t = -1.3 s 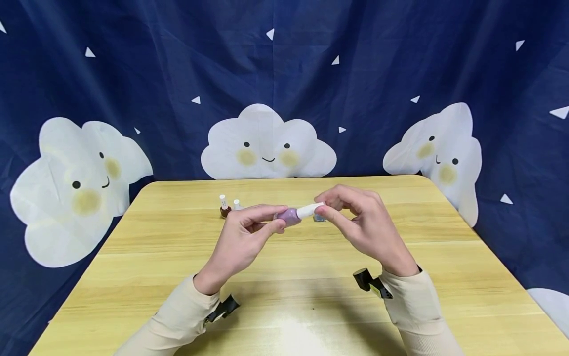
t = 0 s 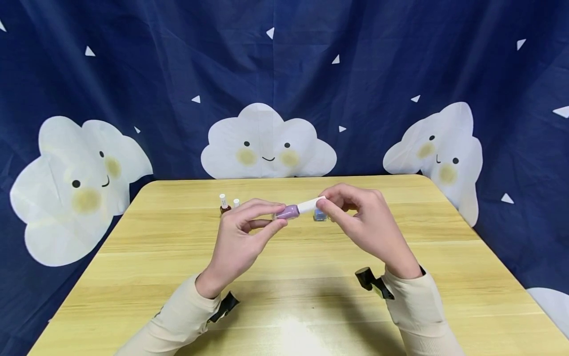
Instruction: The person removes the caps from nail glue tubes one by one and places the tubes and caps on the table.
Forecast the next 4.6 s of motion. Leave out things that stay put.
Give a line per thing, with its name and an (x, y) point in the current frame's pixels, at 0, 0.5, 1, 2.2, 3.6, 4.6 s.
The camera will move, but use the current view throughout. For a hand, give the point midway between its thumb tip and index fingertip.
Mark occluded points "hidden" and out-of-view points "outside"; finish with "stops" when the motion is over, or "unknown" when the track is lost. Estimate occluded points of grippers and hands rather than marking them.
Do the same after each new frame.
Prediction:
right hand: (317, 204) (318, 204) (317, 205) (313, 212) (317, 206) (319, 217)

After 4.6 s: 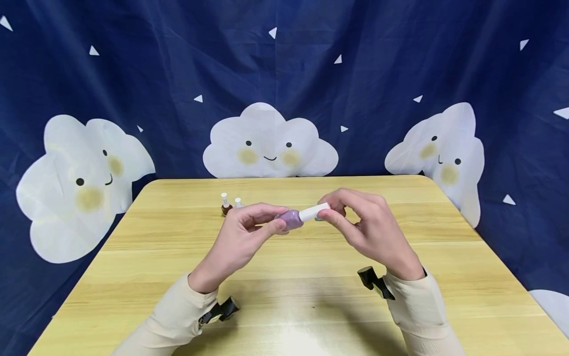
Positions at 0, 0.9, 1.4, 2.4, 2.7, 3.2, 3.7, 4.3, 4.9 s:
right hand: (320, 216) (320, 203) (322, 203) (321, 209) (321, 208) (321, 206) (321, 207) stops

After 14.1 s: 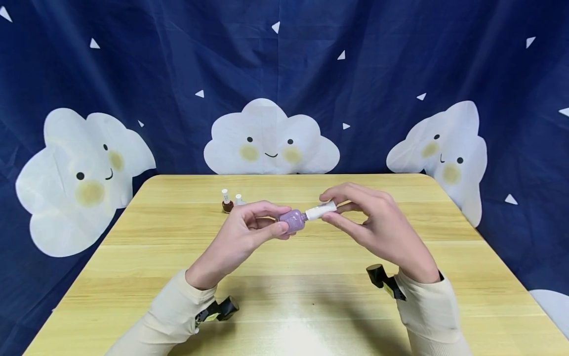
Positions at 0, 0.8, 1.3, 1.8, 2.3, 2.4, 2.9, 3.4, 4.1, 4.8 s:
purple nail polish bottle: (292, 221) (291, 220) (290, 219) (288, 216) (287, 212) (287, 211) (282, 201) (282, 196) (285, 201) (286, 205)
white cap with purple brush: (320, 211) (324, 214) (327, 213) (329, 212) (329, 209) (329, 208) (327, 194) (323, 190) (310, 200) (304, 206)
left hand: (290, 219) (288, 222) (287, 221) (285, 218) (280, 214) (280, 214) (277, 202) (280, 200) (284, 205) (285, 210)
right hand: (322, 213) (325, 220) (324, 214) (326, 215) (326, 213) (325, 211) (324, 199) (318, 193) (308, 201) (302, 209)

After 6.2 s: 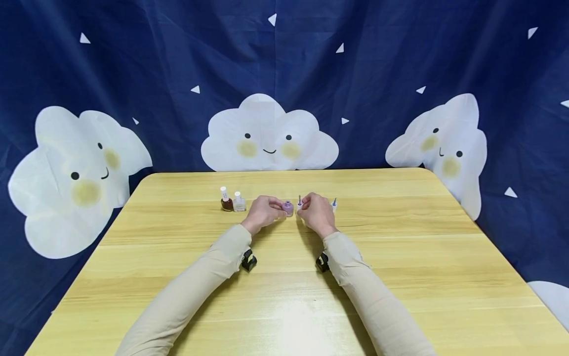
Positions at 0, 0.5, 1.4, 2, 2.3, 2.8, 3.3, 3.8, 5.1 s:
clear nail polish bottle with white cap: (239, 203) (239, 203) (239, 203) (239, 203) (239, 203) (237, 203) (243, 203) (258, 202) (287, 199)
left hand: (285, 212) (278, 207) (226, 195) (208, 186) (206, 187) (207, 188) (213, 192) (227, 192) (278, 199)
right hand: (299, 209) (303, 203) (267, 189) (242, 192) (237, 195) (234, 197) (238, 196) (255, 193) (291, 188)

